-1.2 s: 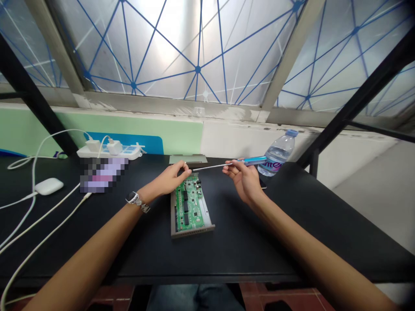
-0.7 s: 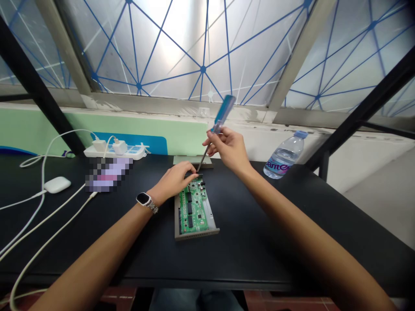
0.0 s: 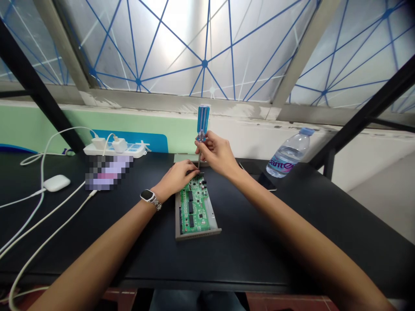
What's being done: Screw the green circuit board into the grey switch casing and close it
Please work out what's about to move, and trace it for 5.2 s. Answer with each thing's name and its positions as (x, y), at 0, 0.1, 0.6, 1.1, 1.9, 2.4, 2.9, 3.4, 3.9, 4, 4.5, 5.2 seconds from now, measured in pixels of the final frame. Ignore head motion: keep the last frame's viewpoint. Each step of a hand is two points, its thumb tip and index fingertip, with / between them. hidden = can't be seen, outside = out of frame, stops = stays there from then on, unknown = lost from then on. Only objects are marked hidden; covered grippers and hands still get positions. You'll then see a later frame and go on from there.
left hand: (199, 171)/(200, 175) (199, 171)/(200, 175) (200, 171)/(200, 174) (205, 163)/(196, 164) (203, 164)/(204, 165) (204, 164)/(208, 164) (207, 165)/(200, 163) (206, 164)/(202, 165) (206, 163)/(209, 166) (208, 163)/(210, 163) (208, 164)/(201, 166) (207, 163)/(208, 166)
right hand: (196, 143)/(200, 146) (196, 142)/(199, 145) (196, 143)/(201, 146) (195, 146)/(199, 144) (195, 151)/(196, 148) (199, 152)/(195, 149) (197, 152)/(203, 152) (194, 151)/(202, 151) (199, 151)/(195, 148) stops

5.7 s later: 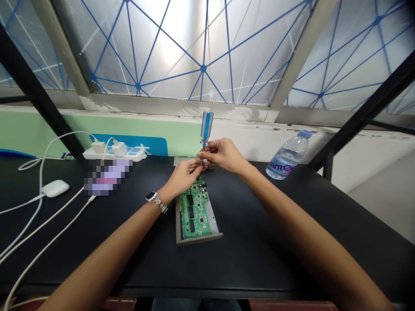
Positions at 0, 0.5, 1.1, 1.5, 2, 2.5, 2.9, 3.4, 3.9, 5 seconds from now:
blue-handled screwdriver: (204, 143) (202, 142) (203, 142) (205, 142) (207, 142) (206, 142) (204, 139) (192, 151) (206, 139) (209, 140)
left hand: (206, 168)/(208, 166) (205, 166)/(205, 168) (204, 166)/(208, 167) (204, 167)/(208, 167) (205, 167)/(208, 167) (203, 167)/(208, 167) (196, 164)/(198, 166) (184, 176)/(181, 181) (184, 181)/(182, 176) (187, 184)/(183, 181)
right hand: (199, 155)/(202, 159) (198, 149)/(198, 146) (202, 146)/(203, 145) (203, 147)/(208, 144) (203, 148)/(206, 140) (199, 146)/(207, 141) (199, 137)/(203, 137) (186, 151)/(190, 149) (202, 134)/(207, 136) (203, 135)/(207, 136)

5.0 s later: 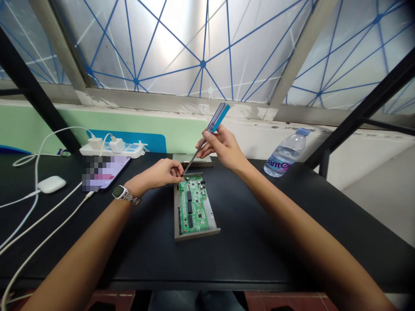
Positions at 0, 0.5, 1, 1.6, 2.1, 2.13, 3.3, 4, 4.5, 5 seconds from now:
blue-handled screwdriver: (207, 136) (209, 134) (209, 133) (206, 134) (206, 134) (206, 134) (196, 139) stops
green circuit board in grey tray: (195, 206) (195, 206) (195, 206) (195, 206) (195, 207) (196, 207) (208, 208) stops
left hand: (185, 181)/(182, 178) (185, 180)/(182, 179) (184, 178)/(182, 178) (187, 178)/(183, 178) (180, 181)/(181, 177) (181, 181)/(181, 176) (192, 171)/(193, 168) (202, 165)/(194, 164) (200, 166)/(195, 167) (199, 165)/(202, 167)
right hand: (202, 131)/(206, 133) (204, 130)/(208, 131) (203, 130)/(207, 131) (200, 132)/(202, 127) (200, 132)/(205, 132) (200, 133)/(205, 134) (189, 138)/(199, 141) (187, 140)/(195, 141) (187, 142)/(195, 140) (193, 153)/(189, 150)

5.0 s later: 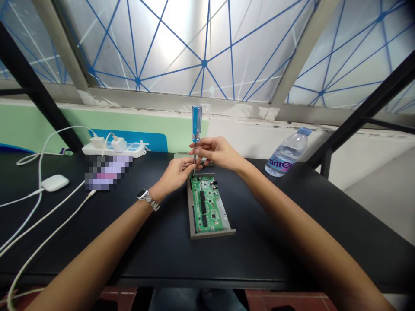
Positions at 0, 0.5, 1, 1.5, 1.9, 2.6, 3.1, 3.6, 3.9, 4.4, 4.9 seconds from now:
left hand: (200, 164)/(204, 166) (203, 165)/(199, 159) (203, 162)/(196, 163) (200, 162)/(202, 165) (203, 166)/(201, 161) (201, 163)/(201, 163) (199, 164)/(203, 166) (203, 164)/(194, 165) (200, 163)/(200, 163) stops
right hand: (195, 152)/(190, 149) (192, 153)/(197, 154) (190, 152)/(198, 154) (192, 152)/(189, 147) (192, 151)/(195, 152) (187, 150)/(200, 151) (193, 152)/(192, 151) (189, 150)/(199, 151) (189, 149)/(193, 149) (192, 151)/(197, 153) (196, 140)/(197, 139)

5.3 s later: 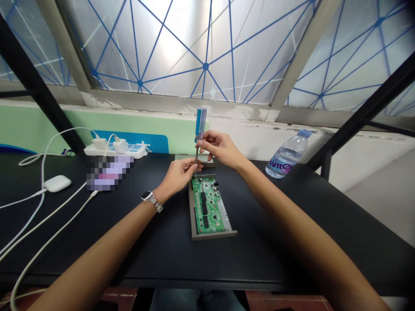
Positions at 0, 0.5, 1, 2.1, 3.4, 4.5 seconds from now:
blue-handled screwdriver: (198, 140) (200, 139) (200, 139) (237, 153) (255, 226) (255, 226)
green circuit board in grey tray: (211, 208) (211, 208) (211, 208) (211, 209) (204, 202) (191, 177)
grey switch casing cover: (195, 161) (195, 161) (195, 161) (195, 161) (190, 161) (209, 176)
left hand: (199, 165)/(203, 164) (199, 171)/(203, 168) (198, 172)/(201, 168) (209, 191)/(198, 168) (191, 180)/(188, 185) (187, 155)/(183, 155)
right hand: (197, 143)/(200, 143) (194, 143)/(202, 144) (193, 142)/(203, 143) (233, 140)/(236, 134) (200, 167)/(196, 162) (221, 168)/(213, 169)

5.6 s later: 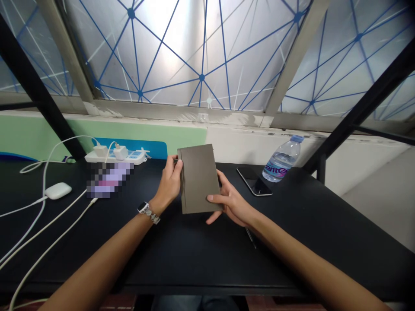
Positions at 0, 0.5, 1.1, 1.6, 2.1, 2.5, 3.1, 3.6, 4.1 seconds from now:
blue-handled screwdriver: (250, 234) (250, 234) (250, 234) (250, 234) (237, 203) (233, 197) (250, 168) (256, 170) (257, 171)
green circuit board in grey tray: (182, 184) (204, 167) (192, 185) (197, 184) stops
grey switch casing cover: (200, 179) (202, 167) (192, 190) (197, 192) stops
left hand: (180, 159)/(182, 161) (169, 193)/(167, 190) (174, 170)/(174, 171) (182, 176)/(182, 179) (191, 175)/(190, 177) (197, 177)/(195, 178) (199, 172)/(196, 176) (201, 172)/(199, 176) (199, 172)/(200, 176)
right hand: (208, 197)/(208, 168) (216, 188)/(216, 162) (218, 196)/(202, 183) (210, 197)/(198, 184) (224, 187)/(230, 189) (227, 197)/(235, 201) (236, 169)/(236, 171) (237, 170)/(237, 171) (237, 172)/(231, 171)

